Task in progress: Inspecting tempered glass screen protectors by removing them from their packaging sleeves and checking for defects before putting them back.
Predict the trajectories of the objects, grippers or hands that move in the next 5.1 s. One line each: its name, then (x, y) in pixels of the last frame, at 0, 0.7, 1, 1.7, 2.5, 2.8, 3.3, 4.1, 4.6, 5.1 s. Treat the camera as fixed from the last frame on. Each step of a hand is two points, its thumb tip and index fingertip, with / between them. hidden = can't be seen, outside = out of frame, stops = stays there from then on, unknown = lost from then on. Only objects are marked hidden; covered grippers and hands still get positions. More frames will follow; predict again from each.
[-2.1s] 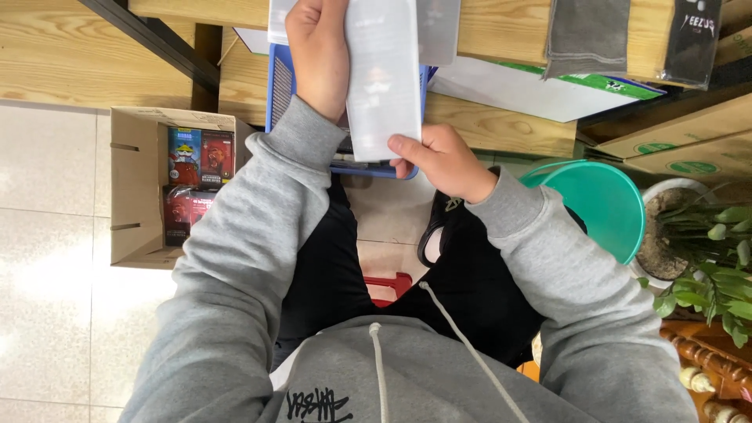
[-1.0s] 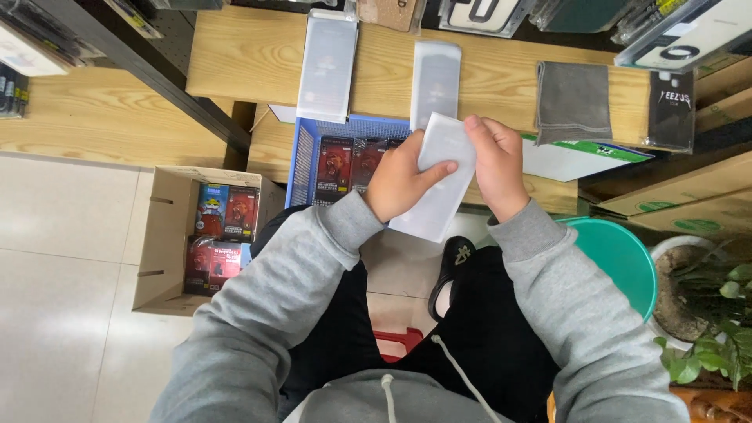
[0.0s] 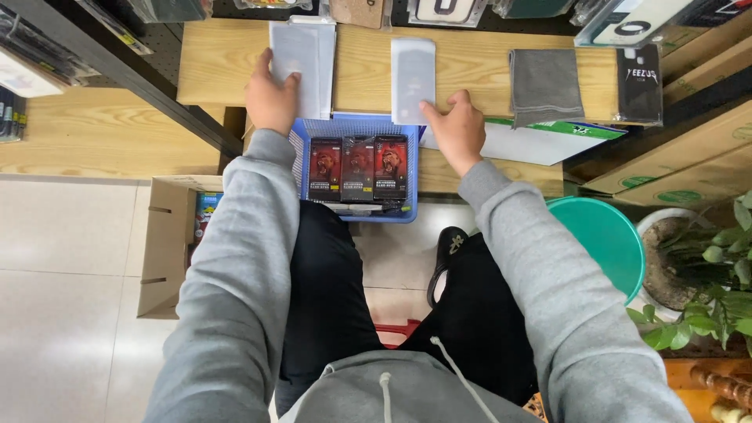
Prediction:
white sleeve with screen protector: (296, 69) (314, 78) stops
white packaging sleeve: (414, 81) (401, 80) (411, 84) (372, 89) (404, 57) (405, 70) (384, 70) (416, 100) (407, 124) (419, 135)
tempered glass screen protector: hidden hidden hidden hidden hidden hidden hidden (457, 103) (468, 111) (521, 103)
left hand: (294, 74)/(267, 50) (399, 105)/(383, 86) (403, 138)/(386, 105) (347, 68)/(399, 70) (386, 89)/(449, 115) (382, 100)/(445, 119) (375, 101)/(433, 123) (420, 160)/(470, 168) (432, 177)/(455, 162) (432, 191)/(470, 180)
right hand: (423, 103)/(448, 105) (418, 111)/(426, 119) (432, 110)/(437, 114) (410, 147)/(408, 133) (411, 170)/(410, 153) (411, 170)/(405, 155) (417, 166)/(420, 167) (504, 104)/(454, 79) (487, 93)/(488, 93) (575, 63)/(529, 73)

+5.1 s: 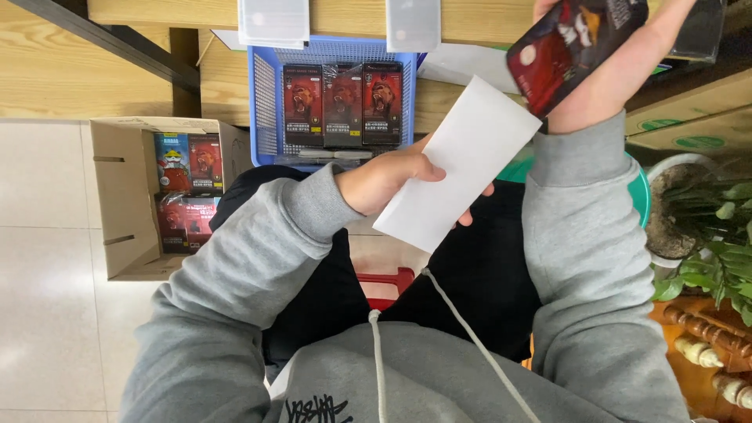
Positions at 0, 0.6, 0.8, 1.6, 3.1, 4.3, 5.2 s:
white packaging sleeve: (458, 163) (417, 206) (414, 202) (365, 169) (366, 185) (359, 178) (374, 202)
tempered glass screen protector: (576, 47) (444, 128) (439, 121) (370, 78) (384, 92) (374, 84) (413, 135)
left hand: (442, 173)/(489, 151) (413, 84)/(486, 128) (405, 75)/(480, 112) (324, 32)/(391, 31) (334, 48)/(413, 52) (326, 39)/(398, 44) (400, 80)/(449, 118)
right hand: outside (518, 29)/(444, 45) (510, 53)/(456, 13) (386, 206)/(340, 141) (378, 215)/(338, 150) (372, 215)/(335, 148) (434, 127)/(427, 40)

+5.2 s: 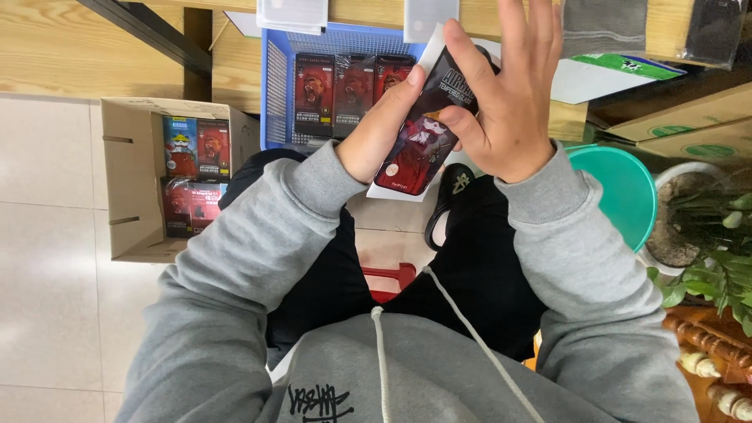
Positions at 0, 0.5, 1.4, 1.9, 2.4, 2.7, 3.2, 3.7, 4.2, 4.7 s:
white packaging sleeve: (388, 190) (393, 190) (400, 184) (399, 165) (383, 135) (380, 122) (362, 114) (377, 140) (377, 146) (366, 81)
tempered glass screen protector: (430, 125) (427, 107) (427, 95) (403, 72) (359, 52) (346, 41) (378, 55) (359, 50) (369, 55) (394, 71)
left hand: (421, 68)/(467, 110) (412, 65)/(461, 85) (395, 51)/(447, 59) (359, 31)/(417, 22) (300, 11)/(392, 8) (286, 8)/(360, 10) (328, 17)/(395, 22) (298, 13)/(393, 23) (311, 15)/(403, 31) (369, 34)/(395, 34)
right hand: (452, 118)/(450, 29) (464, 101)/(470, 7) (467, 100)/(491, 2) (444, 130)/(445, 31) (432, 166)/(408, 79) (424, 185)/(394, 109) (416, 203)/(377, 137) (446, 188)/(409, 120) (434, 202)/(398, 133) (425, 214)/(387, 148)

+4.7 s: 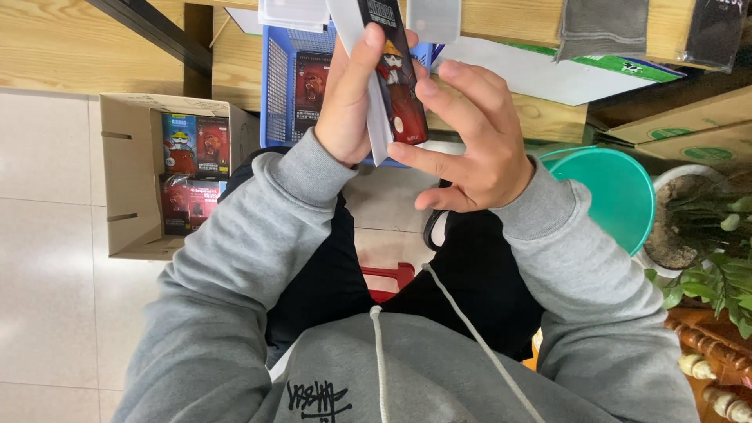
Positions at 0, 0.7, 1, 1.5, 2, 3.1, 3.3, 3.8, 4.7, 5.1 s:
white packaging sleeve: (368, 78) (416, 92) (429, 94) (423, 86) (428, 83) (386, 61) (388, 59) (393, 59) (400, 60) (403, 69)
tempered glass screen protector: (396, 68) (440, 106) (445, 117) (446, 95) (449, 93) (499, 85) (498, 88) (496, 86) (501, 82) (503, 87)
left hand: (372, 30)/(398, 31) (430, 87)/(451, 78) (456, 133)/(467, 79) (465, 140)/(452, 39) (463, 126)/(448, 33) (390, 66)/(398, 22) (393, 65)/(401, 25) (404, 68)/(410, 23) (410, 71)/(413, 26) (405, 54)/(418, 23)
right hand: (426, 211)/(388, 145) (473, 165)/(426, 93) (494, 140)/(452, 73) (496, 96)/(476, 32) (476, 76)/(463, 18) (572, 32)/(469, 31) (574, 42)/(472, 37) (563, 45)/(475, 24) (572, 30)/(475, 22) (577, 39)/(474, 31)

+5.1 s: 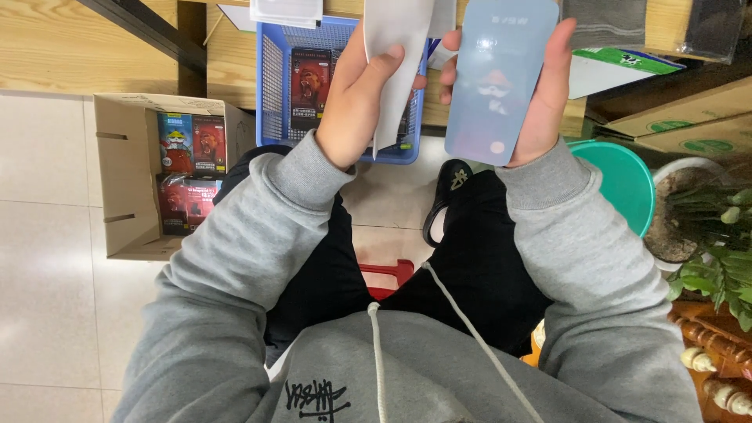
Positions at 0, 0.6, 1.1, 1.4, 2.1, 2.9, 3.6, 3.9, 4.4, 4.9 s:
white packaging sleeve: (397, 63) (416, 78) (417, 78) (413, 71) (369, 52) (406, 77) (415, 91) (413, 100) (398, 82) (391, 72)
tempered glass screen protector: (498, 80) (505, 80) (540, 73) (565, 46) (534, 48) (516, 37) hidden hidden hidden hidden
left hand: (399, 48)/(412, 16) (413, 66)/(422, 51) (423, 68)/(418, 83) (414, 72)/(425, 73) (407, 73)/(421, 66) (421, 75)/(427, 66) (429, 67)/(426, 73) (429, 70)/(430, 77) (386, 23)/(382, 50) unknown
right hand: (573, 30)/(468, 23) (579, 37)/(478, 25) (623, 51)/outside (650, 71)/(692, 6) (628, 39)/outside (576, 15)/outside (432, 77)/(444, 42) (433, 73)/(444, 69) (390, 137)/(385, 119) (384, 144)/(385, 164)

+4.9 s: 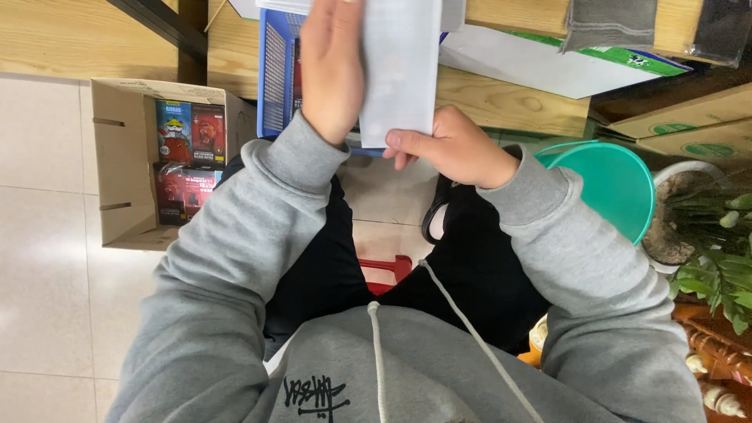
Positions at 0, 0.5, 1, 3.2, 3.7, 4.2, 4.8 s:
white packaging sleeve: (399, 65) (459, 95) (444, 114) hidden hidden (296, 3) (296, 3)
right hand: (390, 138)/(390, 158) (489, 45)/(474, 64) (462, 58)/(479, 94) (435, 10)/(476, 13) (440, 12)/(474, 13) (453, 8)/(479, 29) (455, 14)/(465, 9)

